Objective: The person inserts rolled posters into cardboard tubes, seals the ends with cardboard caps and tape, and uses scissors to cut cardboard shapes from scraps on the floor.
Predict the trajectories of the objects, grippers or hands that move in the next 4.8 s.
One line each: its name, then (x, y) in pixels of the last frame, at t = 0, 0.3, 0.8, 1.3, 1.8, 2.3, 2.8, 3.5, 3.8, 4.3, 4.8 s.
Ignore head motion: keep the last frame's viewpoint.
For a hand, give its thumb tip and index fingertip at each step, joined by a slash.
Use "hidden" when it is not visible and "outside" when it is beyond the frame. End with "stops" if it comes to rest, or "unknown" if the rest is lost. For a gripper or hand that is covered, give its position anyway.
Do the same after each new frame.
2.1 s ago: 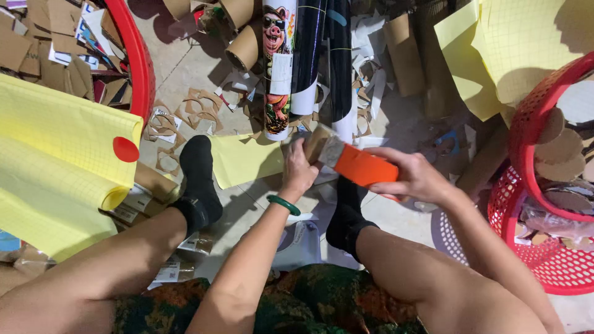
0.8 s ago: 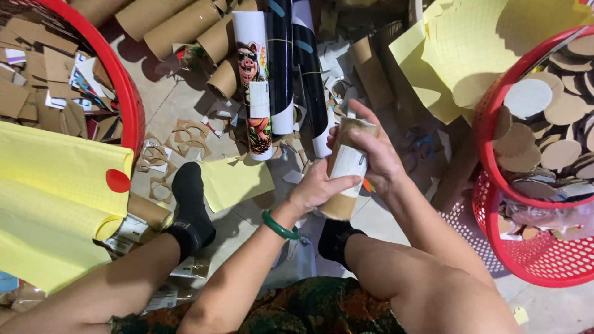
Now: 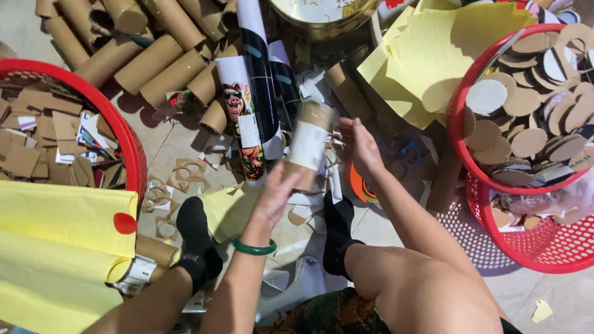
long cardboard tube with taped end: hidden hidden hidden (293, 137) (293, 139) (310, 134) (322, 136) (307, 145) (307, 143) (266, 145) (251, 145)
rolled poster with cartoon pig: (242, 121) (242, 121) (242, 121) (242, 121) (242, 121) (242, 121) (238, 124) (211, 110) (231, 103) (250, 91) (250, 91)
rolled black poster: (287, 93) (287, 93) (287, 93) (287, 93) (287, 93) (287, 93) (287, 93) (287, 93) (287, 93) (287, 93) (306, 119)
left hand: (302, 175)/(300, 162) (30, 279)/(85, 186) (246, 168)/(298, 134) (312, 173)/(308, 164) (308, 177)/(295, 163) (289, 162)/(281, 154) (257, 154)/(231, 144) (238, 143)/(211, 132) (243, 137)/(210, 125) (273, 166)/(271, 157) (253, 162)/(254, 152)
right hand: (357, 121)/(340, 125) (371, 128)/(375, 123) (380, 142)/(398, 121) (323, 191)/(312, 178) (312, 195)/(318, 155) (320, 186)/(315, 163) (327, 184)/(326, 161) (322, 192)/(319, 168) (319, 191)/(316, 166) (309, 190)/(300, 172) (311, 171)/(314, 149)

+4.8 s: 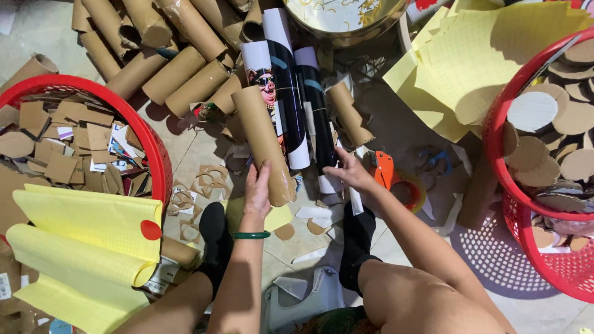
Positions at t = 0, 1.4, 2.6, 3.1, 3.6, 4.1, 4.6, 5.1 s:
long cardboard tube with taped end: (265, 146) (208, 82) (255, 116) (311, 34) outside outside outside outside
rolled poster with cartoon pig: (265, 96) (265, 96) (259, 76) outside outside outside stops
rolled black poster: (286, 89) (286, 89) (286, 89) (368, 4) outside outside outside outside
rolled black poster: (318, 119) (351, 67) (292, 35) outside outside outside outside outside
left hand: (267, 162)/(268, 153) (229, 110)/(227, 91) (268, 135)/(271, 125) (321, 59)/(318, 38) outside outside outside (385, 67)/(370, 38)
right hand: (325, 171)/(327, 149) (351, 140)/(370, 78) (292, 132)/(308, 88) (344, 74)/(360, 43) outside (406, 10)/outside outside (444, 6)/outside

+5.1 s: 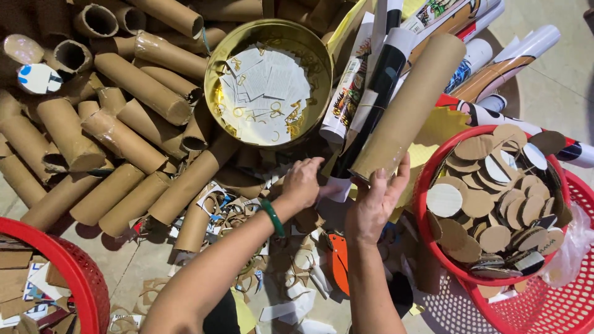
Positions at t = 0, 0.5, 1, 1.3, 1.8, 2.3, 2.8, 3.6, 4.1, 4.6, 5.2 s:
long cardboard tube with taped end: (408, 108) (418, 103) (399, 89) (419, 90) stops
rolled black poster: (369, 109) (355, 78) (361, 11) stops
short cardboard tube: (305, 207) (305, 207) (305, 207) (305, 207) (259, 210) (241, 182) (261, 185) stops
short cardboard tube: (195, 225) (195, 225) (195, 225) (195, 225) (195, 225) (196, 210) (174, 230) (252, 198) stops
long cardboard tube: (192, 180) (192, 180) (192, 180) (192, 180) (192, 180) (192, 180) (192, 180) (192, 180) (221, 181) outside outside
gold-handled scissors: (238, 254) (238, 254) (238, 254) (238, 254) (238, 254) (238, 254) (238, 241) (277, 263) (289, 313) stops
left hand: (340, 189)/(322, 159) (327, 143)/(317, 128) (285, 124)/(286, 104) (289, 175)/(289, 157) (261, 169)/(259, 168) (209, 225)/(189, 208) (173, 232)/(150, 205) (246, 216)/(199, 179) (235, 210)/(209, 193) (170, 259)/(116, 233) (180, 275)/(148, 234)
right hand: (383, 171)/(403, 152) (384, 170)/(414, 152) (354, 150)/(370, 125) (338, 159)/(350, 136) (294, 181)/(298, 159) (252, 228)/(248, 201) (248, 252)/(236, 229) (294, 264)/(290, 230) (268, 255)/(258, 225) (221, 314)/(173, 272) outside/(121, 329)

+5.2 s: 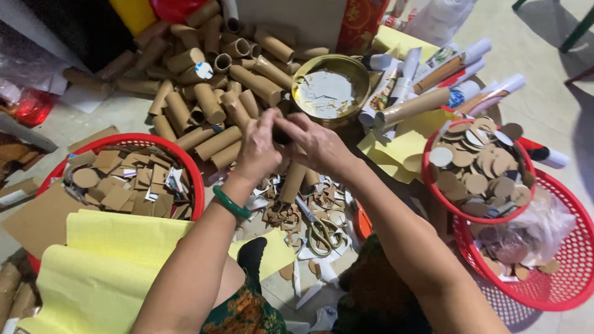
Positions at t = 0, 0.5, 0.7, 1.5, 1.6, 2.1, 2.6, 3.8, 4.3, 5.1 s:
long cardboard tube: (281, 144) (306, 170) (309, 166) (314, 162) (319, 172) (314, 161) (312, 171) (325, 172) (336, 171) (336, 151)
left hand: (277, 147)/(276, 111) (307, 184)/(313, 154) (307, 174)/(315, 143) (302, 168)/(302, 161) (301, 170)/(302, 161) (310, 168)/(306, 158) (314, 175)/(312, 164) (336, 168)/(334, 161) (347, 173)/(347, 167) (343, 166)/(337, 153)
right hand: (285, 153)/(277, 117) (318, 185)/(313, 181) (316, 173)/(317, 171) (318, 165)/(322, 163) (321, 168)/(322, 165) (322, 167)/(319, 160) (324, 173)/(319, 164) (335, 112)/(329, 104) (364, 100)/(355, 97) (358, 114)/(332, 110)

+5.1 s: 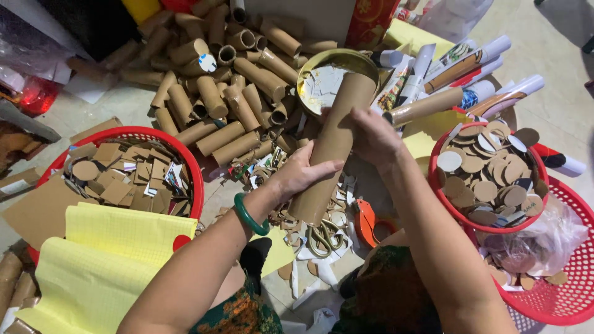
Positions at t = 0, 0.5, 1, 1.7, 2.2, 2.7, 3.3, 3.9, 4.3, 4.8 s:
long cardboard tube: (332, 148) (327, 161) (334, 153) (337, 136) (342, 135) (361, 136) (356, 126) (339, 127) (333, 123) (323, 140)
left hand: (339, 163)/(335, 150) (321, 136)/(344, 146) (338, 133)/(341, 139) (331, 169)/(324, 156) (339, 182)/(317, 144) (348, 182)/(330, 150) (338, 179)/(310, 146) (338, 172)/(325, 160) (327, 175)/(298, 135) (311, 131)/(327, 139)
right hand: (356, 110)/(331, 106) (347, 128)/(325, 110) (346, 121)/(335, 119) (355, 100)/(344, 99) (354, 105)/(342, 102) (371, 98)/(365, 94) (361, 104)/(354, 102) (369, 98)/(330, 102) (345, 110)/(336, 101) (341, 120)/(320, 114)

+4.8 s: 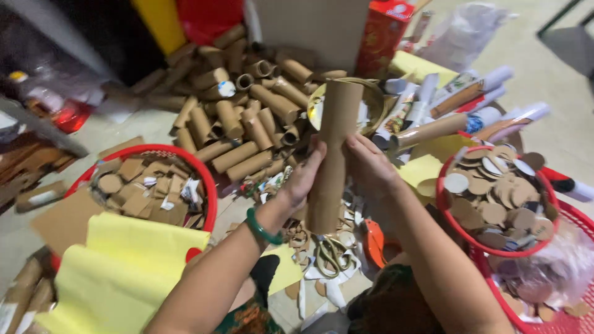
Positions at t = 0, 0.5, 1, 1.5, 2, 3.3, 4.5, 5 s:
short cardboard tube: (324, 168) (324, 168) (324, 168) (324, 168) (324, 168) (292, 170) stops
short cardboard tube: hidden hidden hidden hidden (319, 196) (278, 175) stops
long cardboard tube: (332, 156) (313, 165) (301, 136) (307, 150) (253, 150) (213, 138) stops
left hand: (321, 147)/(336, 155) (316, 146)/(321, 142) (299, 125)/(298, 123) (319, 189)/(313, 193) (287, 177)/(276, 172) (292, 194)/(283, 180) (287, 196)/(280, 185) (285, 196)/(279, 186)
right hand: (350, 138)/(331, 132) (323, 152)/(317, 136) (315, 178)/(325, 140) (317, 199)/(323, 175) (333, 200)/(341, 190) (316, 193)/(325, 182) (325, 183)/(330, 196) (310, 167)/(311, 180)

